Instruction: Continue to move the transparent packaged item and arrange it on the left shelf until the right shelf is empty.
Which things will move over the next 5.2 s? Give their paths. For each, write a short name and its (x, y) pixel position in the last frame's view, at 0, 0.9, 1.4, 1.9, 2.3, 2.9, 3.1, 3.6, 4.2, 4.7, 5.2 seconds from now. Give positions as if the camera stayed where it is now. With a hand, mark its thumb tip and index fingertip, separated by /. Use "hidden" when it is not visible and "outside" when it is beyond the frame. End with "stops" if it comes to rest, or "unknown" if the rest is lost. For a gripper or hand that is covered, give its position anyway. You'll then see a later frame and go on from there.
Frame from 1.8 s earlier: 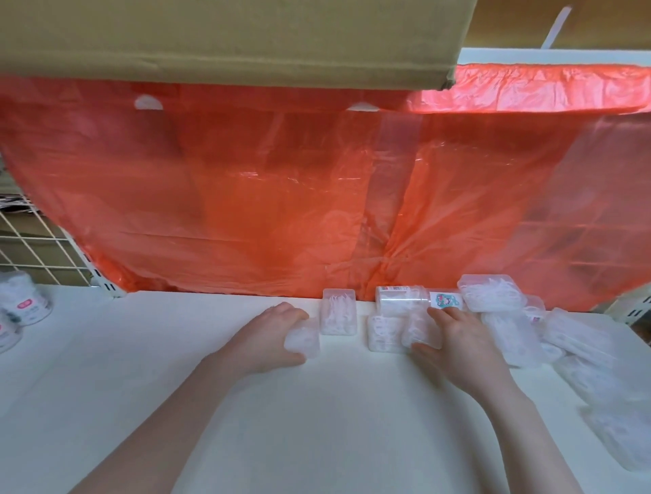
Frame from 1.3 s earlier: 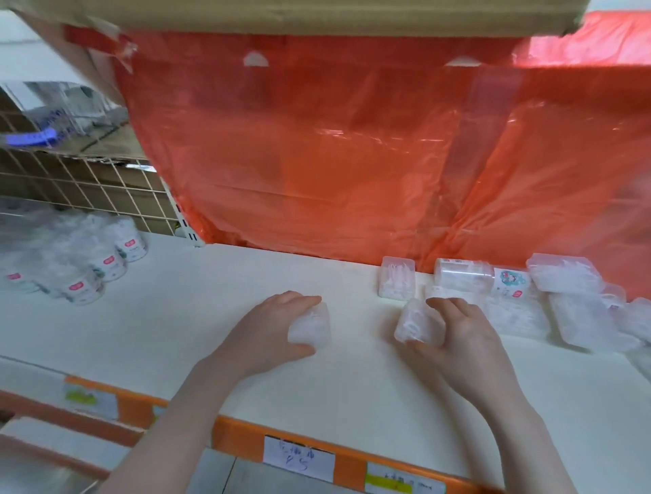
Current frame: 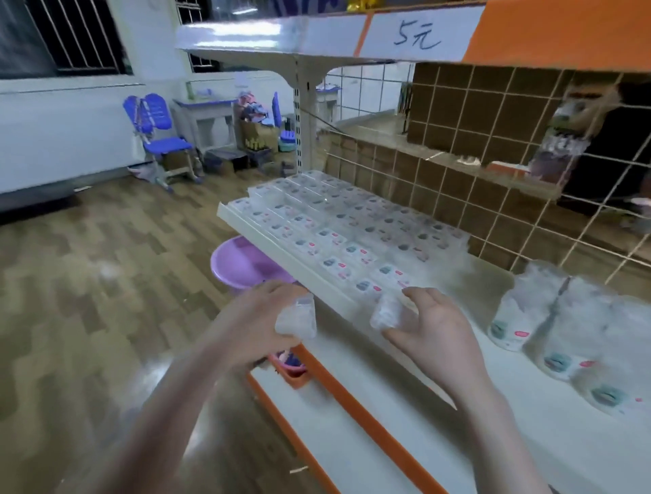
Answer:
clear plastic floss pick box: (296, 318) (247, 201) (233, 192) (231, 187) (239, 187) (236, 188) (234, 190) (227, 191) (234, 187) (230, 183) (225, 189)
clear plastic floss pick box: (392, 313) (290, 221) (275, 213) (270, 183) (286, 212) (272, 210) (276, 216) (279, 214) (275, 211) (278, 201) (278, 198)
left hand: (295, 338)/(307, 289) (246, 208)/(264, 184) (231, 197)/(250, 177) (232, 192)/(249, 171) (237, 193)/(255, 173) (234, 195)/(252, 173) (233, 196)/(250, 175) (226, 198)/(242, 178) (232, 194)/(249, 173) (228, 189)/(245, 169) (222, 195)/(242, 175)
right hand: (385, 325)/(399, 286) (283, 225)/(303, 212) (266, 215)/(290, 200) (261, 192)/(279, 168) (281, 223)/(303, 202) (274, 228)/(276, 193) (283, 226)/(271, 199) (262, 217)/(292, 205) (270, 218)/(282, 203) (268, 202)/(285, 201) (272, 202)/(287, 197)

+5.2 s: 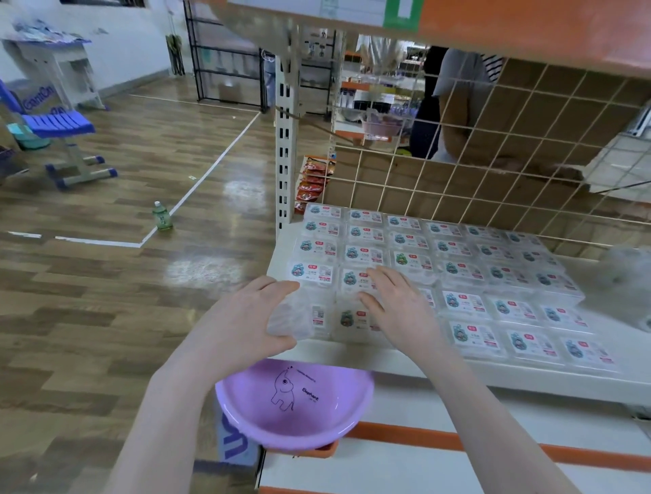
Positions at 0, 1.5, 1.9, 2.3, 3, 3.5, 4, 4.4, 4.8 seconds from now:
clear plastic floss pick box: (291, 315) (488, 318) (473, 317) (482, 326) (470, 330) (470, 330) (473, 332) (447, 304) (436, 294)
clear plastic floss pick box: (362, 281) (345, 281) stops
left hand: (299, 331)/(305, 272) (473, 325)/(470, 305) (463, 314)/(454, 282) (475, 338)/(461, 290) (454, 354)/(463, 297) (487, 350)/(445, 292) (447, 338)/(470, 306) (444, 314)/(438, 276) (432, 302)/(419, 269)
right hand: (361, 291)/(366, 271) (529, 341)/(530, 321) (529, 343)/(529, 322) (529, 335)/(523, 315) (532, 334)/(523, 314) (530, 338)/(520, 316) (531, 337)/(522, 316) stops

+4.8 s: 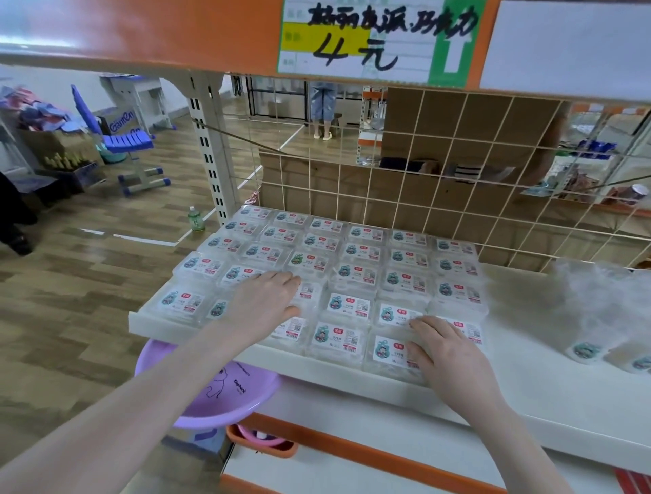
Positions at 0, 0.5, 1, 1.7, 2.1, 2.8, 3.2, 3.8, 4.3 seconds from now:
left hand: (305, 301)/(303, 269) (308, 302)/(307, 266) (422, 375)/(427, 316) outside outside outside outside outside outside
right hand: (411, 349)/(412, 329) (426, 359)/(440, 337) outside unknown

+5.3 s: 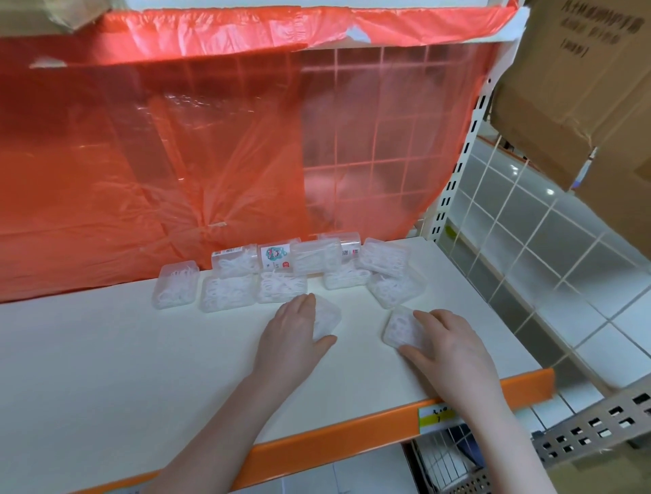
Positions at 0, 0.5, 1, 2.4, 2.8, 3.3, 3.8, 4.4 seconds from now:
clear plastic floss pick box: (406, 330) (396, 335) (270, 380) outside outside outside outside outside
clear plastic floss pick box: (320, 317) (308, 331) (149, 402) outside outside outside outside outside
left hand: (335, 327)/(313, 286) (303, 351)/(298, 310) (135, 440)/(139, 363) outside outside outside outside outside
right hand: (402, 347)/(414, 313) (399, 347)/(410, 319) (270, 398)/(284, 341) outside outside outside outside outside

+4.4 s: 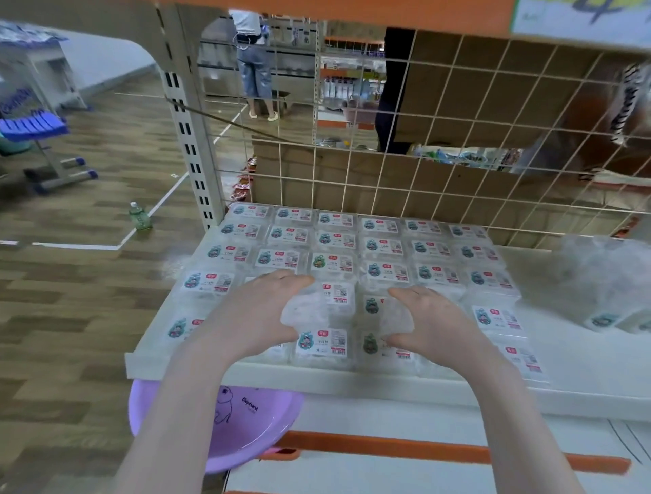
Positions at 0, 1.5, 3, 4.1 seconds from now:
clear plastic floss pick box: (396, 316) (413, 319) (391, 303) (391, 303)
clear plastic floss pick box: (304, 311) (317, 315) (401, 338) (484, 348)
left hand: (300, 324)/(319, 266) (316, 333)/(328, 272) (398, 358)/(416, 293) (494, 362)/(484, 313)
right hand: (376, 334)/(381, 281) (417, 340)/(420, 297) (519, 347)/(530, 321) (545, 360)/(543, 347)

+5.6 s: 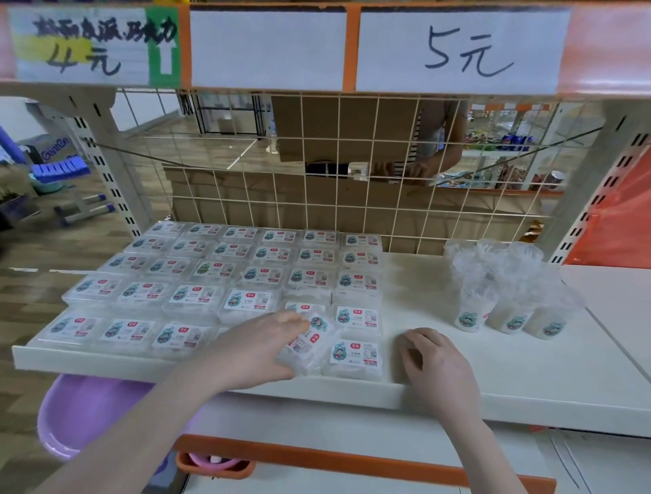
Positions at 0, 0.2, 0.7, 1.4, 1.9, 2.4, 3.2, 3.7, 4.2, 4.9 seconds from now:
clear plastic floss pick box: (307, 341) (309, 345) (313, 337) (312, 331) (309, 306) (305, 304) hidden hidden hidden hidden
left hand: (298, 366)/(316, 315) (302, 368)/(321, 313) (325, 359)/(330, 305) (325, 346)/(324, 305) (329, 314)/(304, 292) (327, 311)/(305, 289) (579, 441)/(562, 371) outside outside outside
right hand: (409, 362)/(404, 348) (409, 361)/(405, 348) (410, 361)/(406, 349) (410, 359)/(403, 348) (409, 359)/(405, 351) (435, 378)/(437, 371) outside outside outside outside

